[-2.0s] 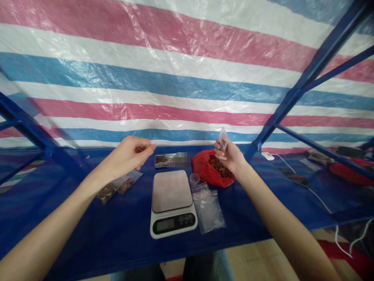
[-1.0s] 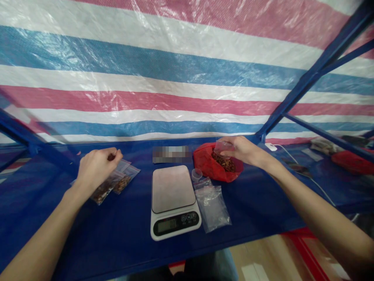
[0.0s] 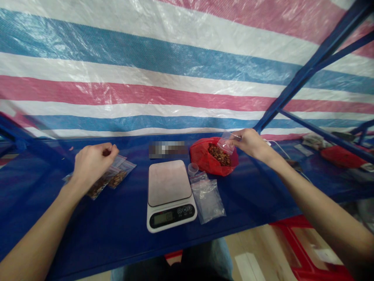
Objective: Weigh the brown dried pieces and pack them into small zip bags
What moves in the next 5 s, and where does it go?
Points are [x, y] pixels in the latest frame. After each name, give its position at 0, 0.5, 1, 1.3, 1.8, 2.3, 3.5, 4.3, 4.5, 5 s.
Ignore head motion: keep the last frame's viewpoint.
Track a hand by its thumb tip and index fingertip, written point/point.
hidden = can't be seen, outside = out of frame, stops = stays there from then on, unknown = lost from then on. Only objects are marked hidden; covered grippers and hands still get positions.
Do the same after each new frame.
small clear zip bag: [227, 143] [211, 184] [204, 194] [209, 197] stops
small clear zip bag: hidden hidden hidden hidden [87, 169] [87, 169] [117, 160] [153, 134] [157, 129] [167, 130]
left hand: [116, 147]/[112, 157] [117, 148]/[112, 158] [128, 155]/[126, 158] [133, 176]/[132, 162] [133, 161]/[137, 166] [128, 165]/[128, 166] [112, 151]/[111, 153] [159, 121]/[160, 123] [161, 112]/[160, 112] [176, 115]/[170, 132]
right hand: [227, 140]/[230, 144] [234, 197]/[211, 178] [202, 218]/[195, 190] [215, 176]/[204, 157] [204, 144]/[197, 141] [201, 150]/[194, 148] [207, 148]/[199, 142] [165, 131]/[166, 135] [164, 129]/[167, 130] [167, 125]/[172, 127]

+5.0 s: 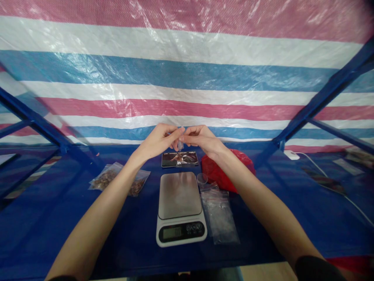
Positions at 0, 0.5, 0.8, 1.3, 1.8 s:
left hand: [188, 130]/[182, 145] [187, 134]/[186, 144] [183, 140]/[182, 145] [182, 144]/[179, 152] [182, 148]/[179, 154]
right hand: [178, 140]/[184, 141] [177, 142]/[184, 144] [176, 141]/[184, 143] [183, 145]/[184, 148] [186, 146]/[187, 152]

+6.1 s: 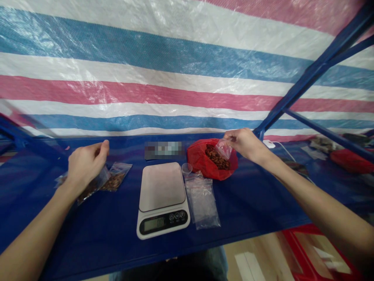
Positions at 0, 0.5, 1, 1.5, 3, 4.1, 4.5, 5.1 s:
small clear zip bag: [224, 148] [216, 155] [199, 200] [204, 203] stops
small clear zip bag: [116, 178] [116, 178] [116, 178] [116, 173] [168, 131] [160, 178] [165, 179] [168, 171]
left hand: [108, 144]/[105, 158] [109, 145]/[105, 158] [127, 165]/[127, 159] [127, 163]/[122, 166] [164, 111]/[163, 112] [169, 156]/[167, 164] [171, 154]/[165, 158] [174, 154]/[169, 156]
right hand: [223, 141]/[224, 146] [238, 169]/[217, 153] [198, 231]/[192, 195] [216, 157]/[204, 155] [162, 122]/[174, 128] [154, 174]/[167, 163] [157, 170]/[164, 161] [164, 159]/[169, 156]

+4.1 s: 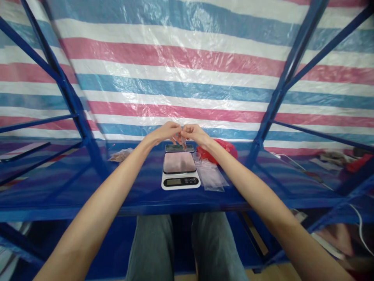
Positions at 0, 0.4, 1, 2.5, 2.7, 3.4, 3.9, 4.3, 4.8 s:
small clear zip bag: [182, 137] [184, 136] [185, 137] [181, 140] [181, 140] [188, 130] [223, 133] [218, 140] [221, 140]
left hand: [186, 130]/[184, 137] [188, 127]/[183, 132] [189, 129]/[185, 134] [179, 141]/[175, 145] [176, 140]/[174, 143] [172, 126]/[171, 134] [148, 131]/[150, 133] [149, 136]/[151, 139] [148, 136]/[150, 139]
right hand: [179, 132]/[185, 137] [181, 130]/[183, 135] [183, 134]/[185, 136] [183, 140]/[182, 142] [185, 140]/[186, 141] [191, 126]/[188, 133] [227, 121]/[229, 134] [218, 132]/[220, 138] [219, 133]/[225, 141]

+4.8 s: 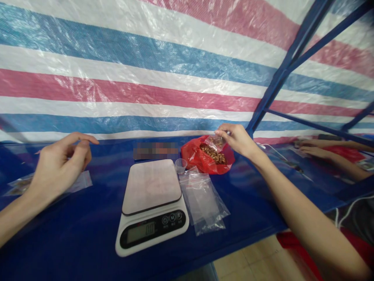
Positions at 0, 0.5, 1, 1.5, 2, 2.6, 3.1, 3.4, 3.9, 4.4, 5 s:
small clear zip bag: [216, 142] [217, 141] [217, 140] [219, 137] [221, 132] [221, 134] [220, 130] [217, 132] [216, 118] [222, 127] [214, 139]
left hand: [89, 144]/[98, 146] [92, 144]/[98, 147] [96, 146]/[100, 149] [97, 146]/[102, 148] [175, 126]/[174, 135] [219, 126]/[219, 136] [219, 129]/[221, 134] [215, 127]/[216, 135] [213, 117]/[214, 122] [189, 110]/[187, 119] [107, 126]/[106, 140]
right hand: [213, 132]/[219, 141] [216, 130]/[219, 137] [217, 132]/[220, 136] [216, 131]/[223, 135] [218, 127]/[221, 132] [214, 129]/[214, 135] [225, 116]/[223, 133] [217, 127]/[217, 131] [231, 111]/[219, 121] [230, 113]/[230, 128] [208, 133]/[213, 136]

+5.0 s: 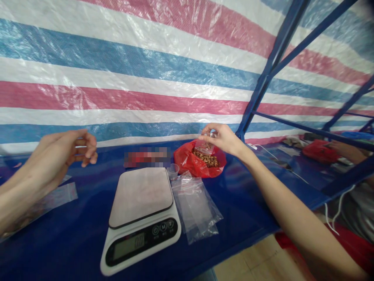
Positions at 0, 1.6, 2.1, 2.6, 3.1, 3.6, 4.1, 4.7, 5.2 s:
small clear zip bag: [205, 143] [192, 206] [196, 204] stops
small clear zip bag: [40, 186] [40, 186] [40, 186] [98, 147] [146, 116] [141, 113] [140, 113] [146, 125] [139, 123]
right hand: [199, 137]/[204, 139] [209, 258]/[182, 207] [211, 215]/[190, 200] [203, 217]/[187, 207] [141, 114]/[149, 116] [148, 111]/[158, 113] [139, 108]/[150, 116] [137, 118]/[146, 127] [137, 123]/[145, 127]

